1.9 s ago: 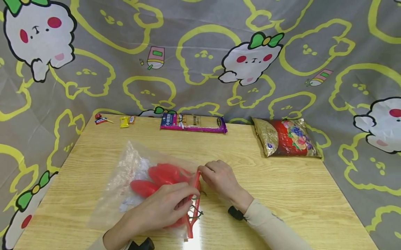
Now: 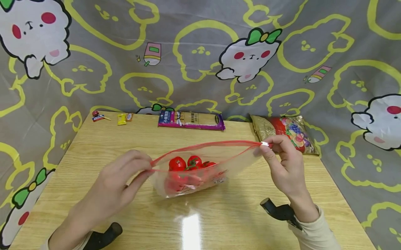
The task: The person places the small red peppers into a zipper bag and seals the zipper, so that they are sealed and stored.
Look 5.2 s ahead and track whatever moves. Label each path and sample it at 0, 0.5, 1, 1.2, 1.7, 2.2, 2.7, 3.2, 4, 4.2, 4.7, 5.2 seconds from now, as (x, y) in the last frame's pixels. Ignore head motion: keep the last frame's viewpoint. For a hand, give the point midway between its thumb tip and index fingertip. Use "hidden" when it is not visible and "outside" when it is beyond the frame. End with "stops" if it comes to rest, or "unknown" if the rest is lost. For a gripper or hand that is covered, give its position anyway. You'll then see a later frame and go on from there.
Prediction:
clear zipper bag of red peppers: (197, 170) (192, 178) (189, 175) (190, 175) (190, 177) (192, 177) (191, 176) (191, 175) (192, 175) (193, 175) (192, 174) (194, 180)
left hand: (160, 171) (152, 140) (149, 139) (151, 138) (228, 142) (248, 149) (236, 146) (235, 147) (183, 137) (169, 136) (153, 135) (165, 146)
right hand: (268, 145) (251, 145) (250, 144) (251, 143) (251, 145) (251, 148) (249, 145) (245, 146) (254, 143) (255, 142) (254, 139) (228, 146)

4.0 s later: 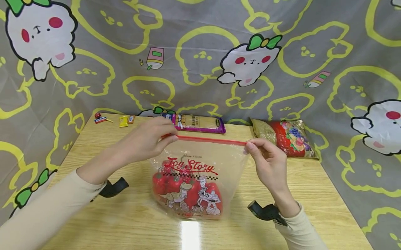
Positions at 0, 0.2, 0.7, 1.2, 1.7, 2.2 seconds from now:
clear zipper bag of red peppers: (193, 177) (194, 177) (193, 176) (195, 181) (203, 192) (202, 183)
left hand: (184, 140) (171, 138) (155, 137) (167, 147) (177, 170) (193, 170)
right hand: (254, 145) (255, 144) (254, 142) (229, 148) (230, 163) (229, 164)

